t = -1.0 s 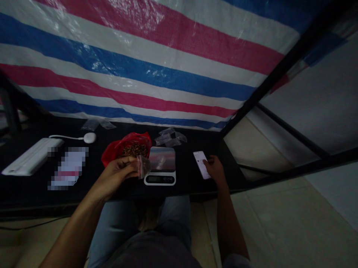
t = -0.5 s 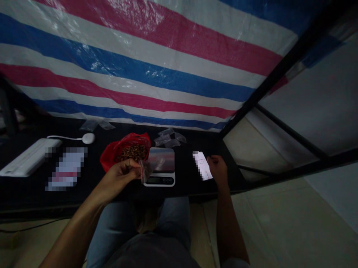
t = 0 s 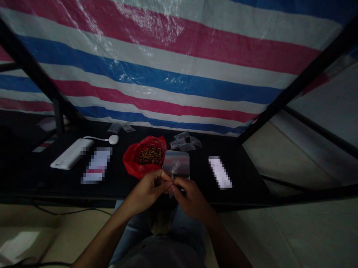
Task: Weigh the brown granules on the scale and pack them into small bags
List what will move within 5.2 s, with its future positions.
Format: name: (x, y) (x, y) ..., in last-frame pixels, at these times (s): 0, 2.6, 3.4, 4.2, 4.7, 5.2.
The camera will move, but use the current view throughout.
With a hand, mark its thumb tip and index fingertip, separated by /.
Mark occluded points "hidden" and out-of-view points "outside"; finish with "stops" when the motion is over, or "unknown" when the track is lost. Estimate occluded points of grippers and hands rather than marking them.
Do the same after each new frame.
small clear plastic bag: (171, 185) hidden (144, 147) (142, 145) (173, 135) (171, 141)
right hand: (171, 187)/(172, 195) (195, 173)/(195, 180) stops

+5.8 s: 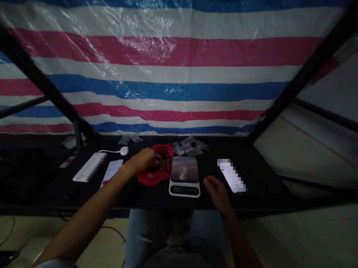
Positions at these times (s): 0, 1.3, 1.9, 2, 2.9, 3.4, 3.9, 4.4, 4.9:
left hand: (157, 161)/(163, 160) (184, 169)/(186, 172) (184, 171)/(189, 171) (185, 171)/(189, 171) (190, 170)/(195, 168) (163, 182)/(167, 175) (162, 176)/(164, 176) (177, 170)/(180, 171) (159, 166)/(163, 159)
right hand: (204, 178)/(204, 186) (192, 194)/(196, 185) (192, 193)/(197, 185) (193, 190)/(197, 184) (208, 182)/(205, 178) (208, 177)/(204, 178) (184, 165)/(181, 169) (201, 172)/(199, 175) (203, 176)/(202, 179)

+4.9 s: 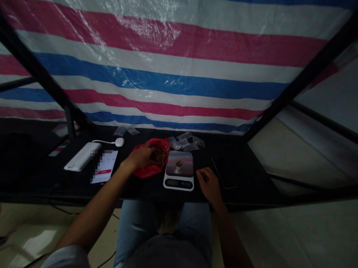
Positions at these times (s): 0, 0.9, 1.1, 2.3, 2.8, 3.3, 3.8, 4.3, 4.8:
left hand: (155, 160)/(159, 152) (168, 155)/(172, 159) (178, 159)/(180, 165) (180, 163)/(190, 160) (180, 167)/(181, 164) (167, 157)/(170, 156) (154, 159)/(157, 160) (152, 159)/(155, 160) (175, 160)/(180, 162)
right hand: (198, 171)/(197, 174) (198, 172)/(197, 175) (198, 171)/(197, 175) (199, 172)/(197, 175) (188, 170)/(186, 170) (182, 167)/(176, 165) (179, 164)/(177, 165) (179, 163)/(176, 165) (187, 163)/(184, 163)

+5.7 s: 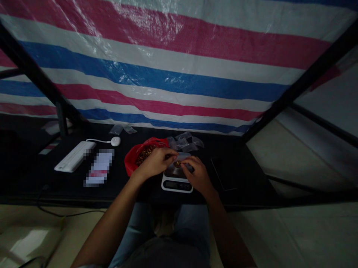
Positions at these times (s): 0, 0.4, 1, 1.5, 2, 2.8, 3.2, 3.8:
small clear plastic bag: (172, 142) (172, 142) (173, 140) (172, 130) (156, 155) (168, 163) stops
left hand: (177, 157)/(182, 158) (180, 160)/(183, 161) (174, 143)/(176, 137) (174, 132)/(174, 128) (158, 158)/(161, 148) (169, 171)/(171, 153) (172, 171)/(173, 152) (176, 168)/(176, 161)
right hand: (183, 164)/(179, 164) (183, 165)/(180, 166) (191, 166)/(188, 167) (192, 168)/(189, 169) (184, 169)/(183, 165) (177, 167)/(175, 160) (176, 167)/(169, 162) (176, 167)/(167, 160)

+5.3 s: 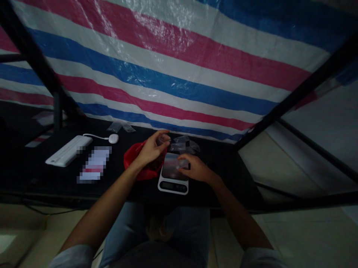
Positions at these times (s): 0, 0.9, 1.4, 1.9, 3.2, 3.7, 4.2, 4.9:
left hand: (170, 142)/(169, 132) (177, 136)/(175, 130) (149, 160)/(153, 156) (148, 163)/(151, 162) (153, 161)/(155, 156) (150, 164)/(152, 163) (146, 166)/(151, 165) (172, 158)/(175, 161)
right hand: (180, 168)/(177, 161) (157, 158)/(149, 154) (159, 154)/(156, 156) (179, 158)/(175, 162) (193, 158)/(190, 159) (196, 166)/(194, 168) stops

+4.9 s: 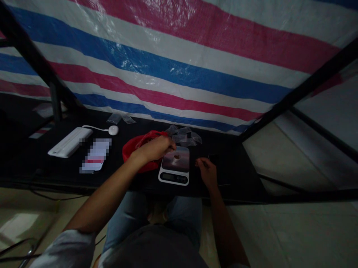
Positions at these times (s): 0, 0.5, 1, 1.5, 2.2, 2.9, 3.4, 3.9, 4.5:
left hand: (172, 150)/(175, 153) (180, 155)/(181, 158) (183, 153)/(187, 153) (182, 156)/(187, 155) (158, 162)/(157, 163) (151, 154)/(155, 150) (150, 148)/(155, 149) (154, 148)/(158, 148) (160, 147)/(163, 150)
right hand: (198, 159)/(196, 161) (198, 159)/(196, 161) (197, 159)/(196, 161) (186, 160)/(184, 161) (181, 153)/(177, 155) (194, 157)/(191, 158) (200, 161)/(198, 159) stops

